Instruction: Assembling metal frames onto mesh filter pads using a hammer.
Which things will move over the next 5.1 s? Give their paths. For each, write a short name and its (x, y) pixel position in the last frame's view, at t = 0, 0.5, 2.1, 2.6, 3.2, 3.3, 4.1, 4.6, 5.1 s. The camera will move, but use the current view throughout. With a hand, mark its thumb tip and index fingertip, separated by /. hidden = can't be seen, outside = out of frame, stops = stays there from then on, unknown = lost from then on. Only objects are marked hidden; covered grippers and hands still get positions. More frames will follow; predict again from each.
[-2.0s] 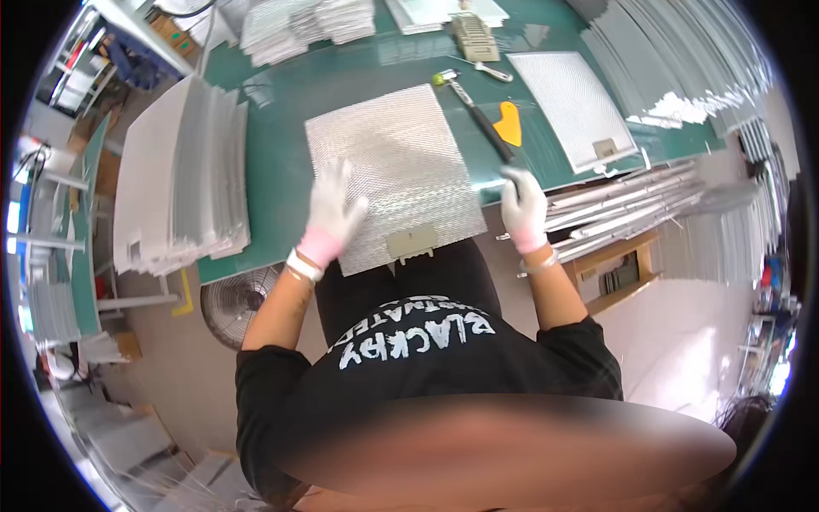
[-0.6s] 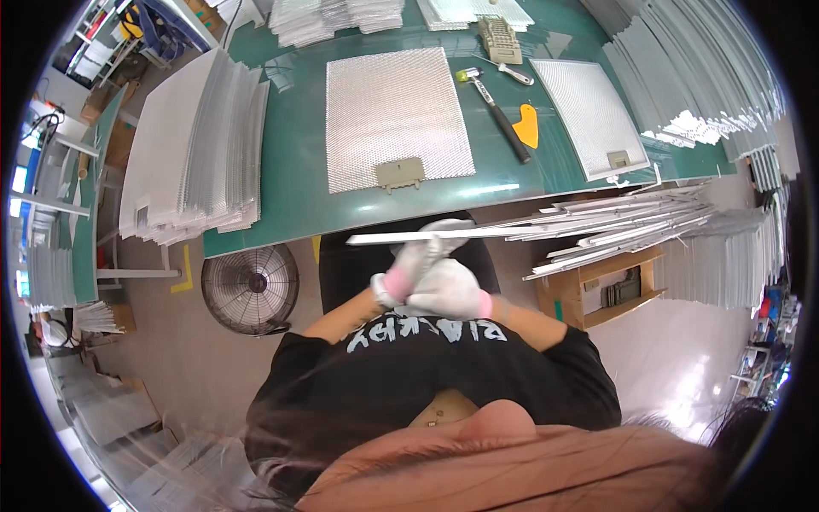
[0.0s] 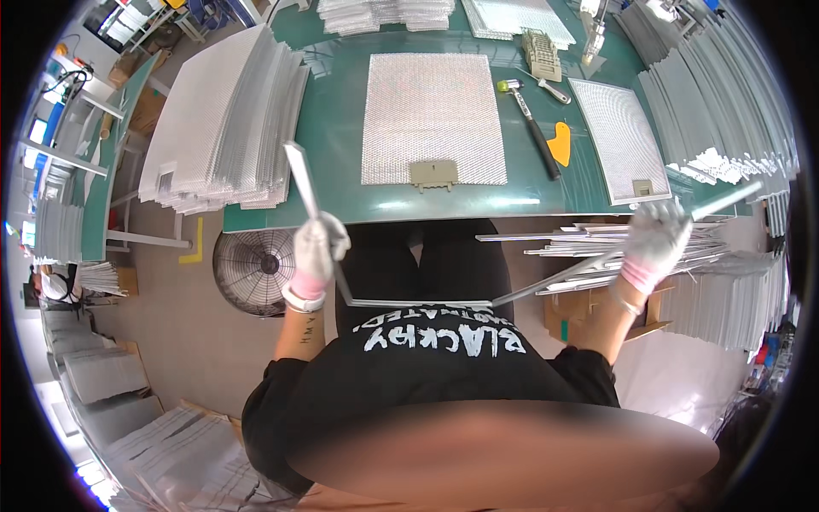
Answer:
mesh filter pad with latch: (433, 118) (426, 117) (416, 149) (416, 149) (416, 141) (417, 138) (415, 133) (408, 104) (405, 102)
metal frame strip: (420, 303) (432, 321) (437, 326) (442, 350) (446, 337) (449, 335) (432, 319) (495, 270) (489, 270)
left hand: (314, 219)/(340, 231) (393, 190)/(396, 160) (327, 203)/(317, 186) (331, 215)/(326, 215) (349, 203)/(340, 192) (352, 202)/(347, 193) (428, 246)/(425, 223) (466, 147)/(478, 147) (467, 148)/(477, 148)
right hand: (694, 215)/(675, 220) (491, 143)/(525, 112) (496, 206)/(508, 178) (503, 223)/(512, 198) (487, 199)/(490, 181) (493, 193)/(495, 171) (485, 199)/(495, 175) (492, 187)/(499, 153) (482, 191)/(489, 159)

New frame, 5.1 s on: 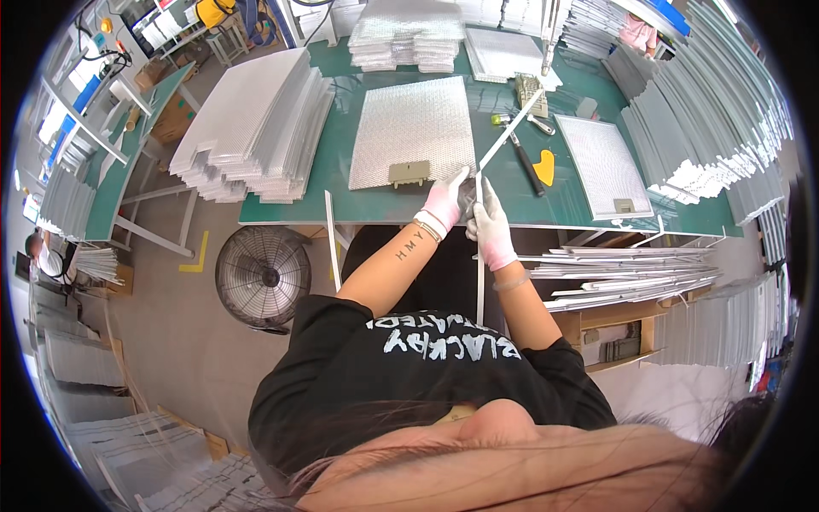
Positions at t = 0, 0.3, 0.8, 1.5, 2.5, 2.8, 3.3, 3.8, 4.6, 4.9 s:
mesh filter pad with latch: (413, 132) (410, 141) (412, 145) (424, 119) (424, 100) (426, 101) (428, 146) (426, 141) (411, 143) (411, 137)
metal frame strip: (481, 279) (486, 278) (425, 325) (425, 313) (421, 198) (414, 177) (417, 184) (411, 159) (402, 122) (396, 118)
left hand: (463, 169)/(472, 170) (466, 183)/(477, 183) (343, 187)/(343, 179) (349, 198)/(346, 169) (369, 171)/(365, 156) (342, 103)/(339, 84) (357, 139)/(351, 120) (337, 107)/(335, 96) (359, 110)/(348, 96) (350, 94)/(305, 77)
right hand: (475, 205)/(483, 179) (476, 190)/(475, 170) (469, 178)/(477, 178) (500, 187)/(498, 176) (485, 165)/(483, 152) (523, 98)/(519, 88) (508, 134)/(506, 121) (524, 95)/(555, 72) (472, 100)/(438, 77) (457, 88)/(407, 65)

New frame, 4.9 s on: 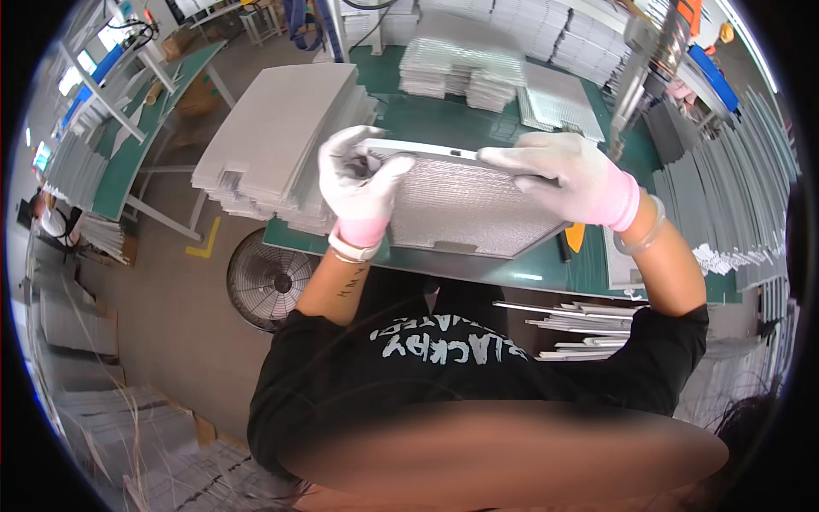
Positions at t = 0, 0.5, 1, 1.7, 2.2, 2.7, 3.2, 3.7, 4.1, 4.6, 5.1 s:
mesh filter pad with latch: (463, 205) (460, 195) (459, 195) (461, 215) (461, 220) (465, 220) (462, 200) (467, 184) (465, 175) (460, 174) (458, 173)
metal frame strip: (463, 205) (460, 195) (459, 195) (461, 211) (462, 216) (465, 216) (462, 200) (467, 184) (465, 175) (460, 174) (458, 173)
hammer with black handle: (562, 241) (562, 241) (562, 241) (562, 241) (562, 241) (562, 241) (562, 241) (560, 212) (655, 233) (704, 228) (682, 227)
left hand: (413, 158)/(363, 127) (382, 146)/(366, 113) (383, 144)/(367, 111) (397, 162)/(389, 137) (384, 160)/(384, 138) (373, 154)/(380, 133) (376, 147)/(373, 125) (557, 203)/(579, 209) (569, 210)/(552, 204) (570, 205)/(559, 195) (566, 207)/(555, 197)
right hand: (531, 183)/(488, 152) (532, 170)/(486, 137) (529, 172)/(483, 142) (429, 157)/(439, 144) (420, 169)/(420, 147) (414, 167)/(417, 149) (508, 130)/(502, 94) (562, 229)/(569, 209) (656, 294)/(664, 251) (686, 286)/(698, 248) (673, 283)/(680, 245)

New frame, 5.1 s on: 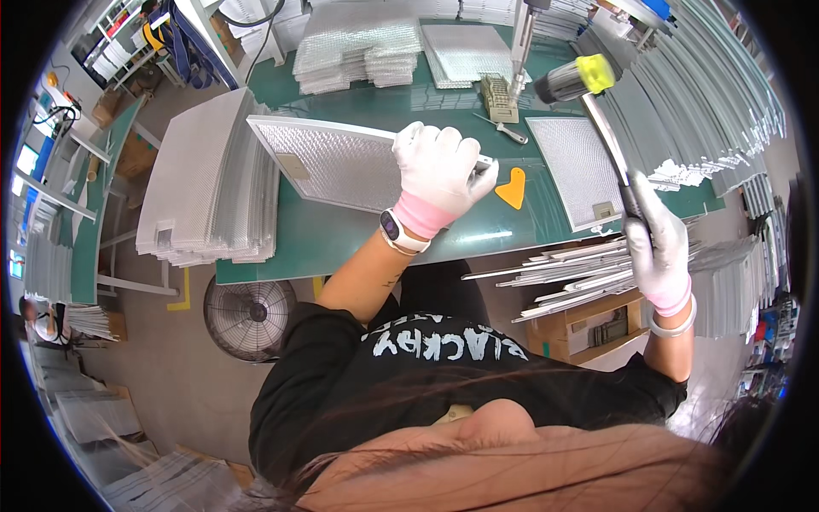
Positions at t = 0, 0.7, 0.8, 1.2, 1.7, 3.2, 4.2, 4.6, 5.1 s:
mesh filter pad with latch: (358, 166) (357, 161) (359, 159) (355, 164) (386, 190) (585, 171) (581, 164) stops
metal frame strip: (358, 166) (357, 161) (359, 159) (355, 164) (386, 190) (585, 171) (581, 164) stops
hammer with black handle: (614, 160) (677, 171) (603, 181) (553, 186) (478, 178) stops
notched mesh sheet: hidden hidden hidden hidden hidden (197, 167) (366, 189) (359, 193) (360, 176)
left hand: (488, 166)/(470, 159) (486, 170)/(472, 144) (487, 170)/(475, 146) (484, 168)/(472, 146) (243, 193)/(294, 186) (161, 213)/(145, 210) (358, 233)/(342, 199) (359, 249)/(330, 226) (295, 175)/(294, 154)
right hand: (633, 220)/(630, 175) (634, 230)/(661, 185) (601, 239)/(609, 195) (575, 234)/(563, 193) (502, 192)/(516, 156) (605, 204)/(624, 204) (405, 152)/(396, 138) (398, 33)/(423, 24) (439, 18)/outside

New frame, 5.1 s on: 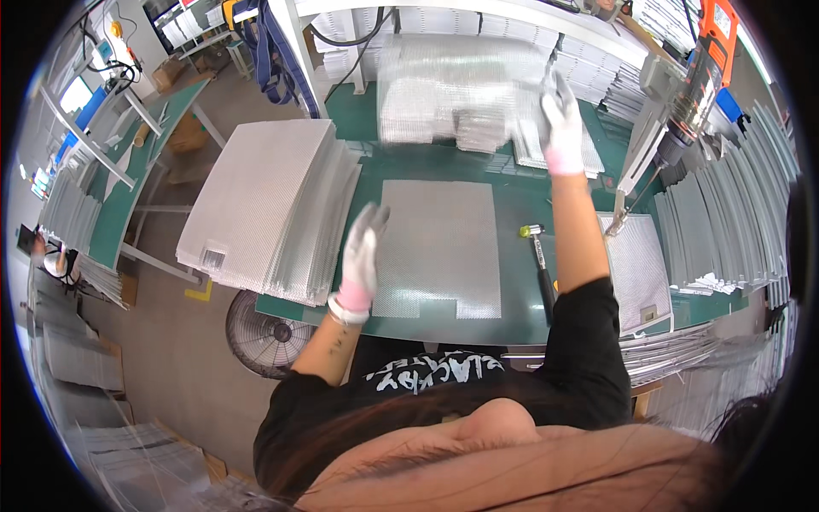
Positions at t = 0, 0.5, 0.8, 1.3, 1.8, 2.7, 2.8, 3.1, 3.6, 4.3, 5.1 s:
notched mesh sheet: (458, 90) (442, 242) (465, 241) (444, 255) (439, 251) (437, 245) stops
notched mesh sheet: (458, 90) (441, 241) (373, 226) (248, 192) (256, 190) stops
notched mesh sheet: (553, 134) (553, 134) (553, 134) (553, 134) (553, 134) (553, 134) (553, 134) (556, 128) (552, 107) (449, 198) (441, 240)
left hand: (370, 233)/(370, 205) (398, 282)/(374, 243) (340, 254)/(311, 207) (194, 216)/(181, 181) (391, 281)/(367, 256) (395, 282)/(370, 250) (392, 284)/(378, 250) (401, 291)/(395, 257) (398, 305)/(369, 267) (400, 268)/(393, 245) (406, 285)/(385, 256)
right hand: (546, 100)/(555, 79) (484, 290)/(510, 259) (509, 269)/(516, 245) (507, 274)/(517, 244) (493, 287)/(504, 257) (486, 289)/(496, 265) (495, 275)/(500, 258) (533, 150)/(554, 147) (574, 118)/(596, 131) (510, 284)/(545, 242) (484, 283)/(507, 249)

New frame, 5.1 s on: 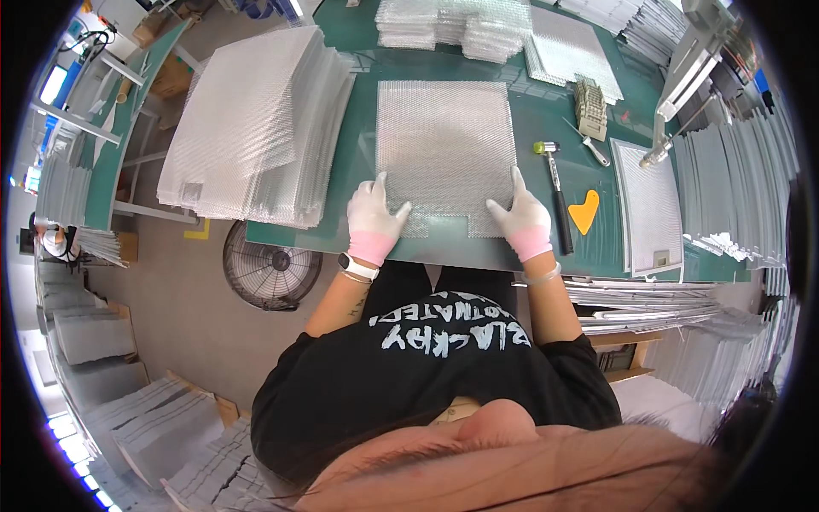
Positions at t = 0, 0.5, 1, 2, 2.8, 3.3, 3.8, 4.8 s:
notched mesh sheet: (445, 156) (446, 159) (453, 187) (446, 195) (450, 198) (450, 201) (445, 198) (456, 228)
notched mesh sheet: (445, 156) (446, 159) (453, 187) (446, 195) (450, 198) (450, 201) (445, 198) (456, 228)
notched mesh sheet: (445, 154) (447, 158) (455, 187) (446, 195) (450, 198) (450, 201) (445, 198) (456, 228)
gray plastic latch: hidden hidden (597, 130) (479, 242) (455, 280) (454, 281) (446, 284) (492, 294)
left hand: (407, 204)/(383, 172) (407, 207)/(383, 172) (410, 238)/(408, 194) (428, 290)/(454, 280) (428, 278)/(437, 274) (435, 282)/(442, 288) (433, 279)/(443, 279) (485, 283)/(500, 254)
right hand: (492, 203)/(518, 169) (491, 202)/(515, 170) (597, 137)/(598, 121) (504, 250)/(503, 244) (463, 278)/(462, 280) (458, 281)/(458, 286) (474, 272)/(467, 283) (497, 285)/(491, 283)

